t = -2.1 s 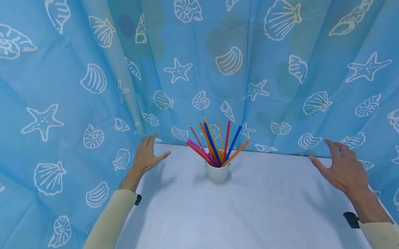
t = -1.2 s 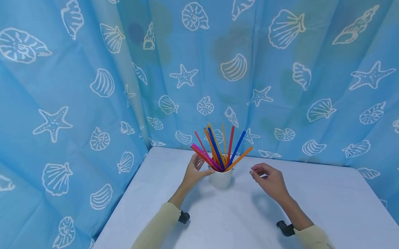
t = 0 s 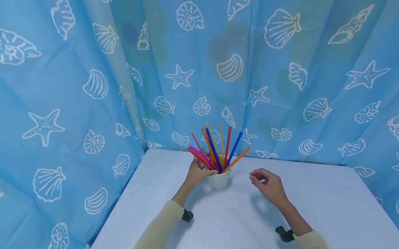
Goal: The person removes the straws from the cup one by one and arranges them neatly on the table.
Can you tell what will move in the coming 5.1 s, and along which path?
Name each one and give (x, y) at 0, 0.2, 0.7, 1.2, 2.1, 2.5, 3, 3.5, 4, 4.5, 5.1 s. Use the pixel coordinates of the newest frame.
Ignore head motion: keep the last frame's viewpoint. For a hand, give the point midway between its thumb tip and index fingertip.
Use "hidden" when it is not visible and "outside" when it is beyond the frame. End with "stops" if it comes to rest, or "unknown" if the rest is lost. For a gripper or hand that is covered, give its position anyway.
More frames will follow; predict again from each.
thick orange straw: (236, 160) (236, 160) (236, 160) (236, 160) (236, 160) (236, 160) (236, 160) (236, 159) (238, 157) (249, 148) (265, 152)
right hand: (251, 173) (250, 173) (247, 171) (247, 170) (239, 161) (238, 161) (237, 159) (236, 158) (241, 152) (255, 139) (269, 135)

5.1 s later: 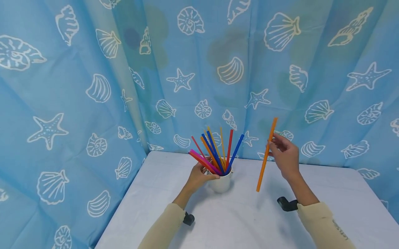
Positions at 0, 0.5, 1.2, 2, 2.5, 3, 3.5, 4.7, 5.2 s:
thick orange straw: (267, 154) (257, 175) (253, 188) (250, 192) stops
right hand: (270, 137) (259, 156) (255, 169) (251, 175) (250, 176) (251, 176) (249, 157) (234, 155) (234, 156)

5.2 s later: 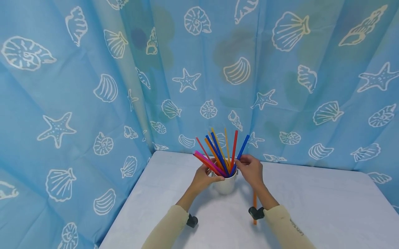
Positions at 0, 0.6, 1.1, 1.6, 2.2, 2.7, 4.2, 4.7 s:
thick blue straw: (240, 154) (240, 152) (245, 148) (254, 146) (265, 158) (266, 177) (262, 195) (261, 196)
right hand: (239, 158) (240, 152) (245, 146) (257, 140) (269, 148) (267, 164) (261, 181) (262, 181)

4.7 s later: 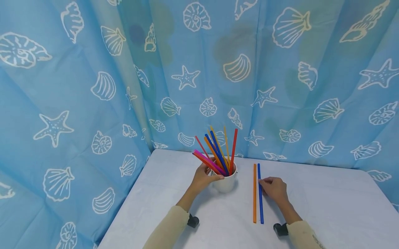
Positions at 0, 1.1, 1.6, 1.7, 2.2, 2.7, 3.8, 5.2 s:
thick red straw: (234, 150) (234, 150) (234, 150) (234, 150) (234, 150) (234, 150) (235, 147) (265, 142)
right hand: (262, 180) (261, 174) (258, 162) (256, 159) (243, 154) (235, 153) (236, 149) (266, 135)

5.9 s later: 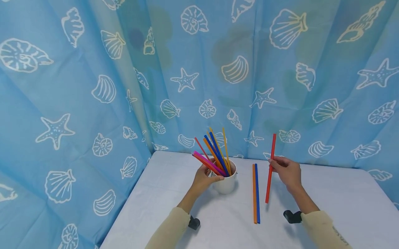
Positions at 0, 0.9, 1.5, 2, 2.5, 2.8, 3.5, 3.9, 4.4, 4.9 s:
thick red straw: (271, 168) (269, 189) (263, 192) (260, 192) (258, 193) (257, 192) (257, 188) stops
right hand: (271, 157) (267, 175) (263, 180) (261, 181) (261, 182) (261, 182) (261, 175) (253, 168) (239, 165) (227, 167)

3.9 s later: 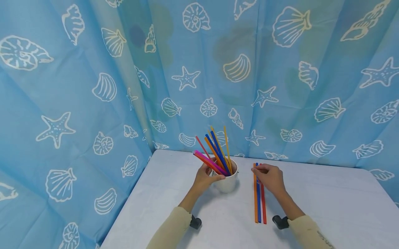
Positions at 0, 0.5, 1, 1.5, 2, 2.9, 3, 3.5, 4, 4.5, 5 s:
thin red straw: (208, 164) (208, 164) (208, 164) (208, 164) (207, 163) (209, 160) (210, 159) (216, 149) (231, 146) (246, 142) (264, 141)
right hand: (254, 167) (240, 164) (228, 166) (219, 166) (218, 167) (219, 165) (219, 165) (223, 161) (232, 154) (246, 144) (263, 143)

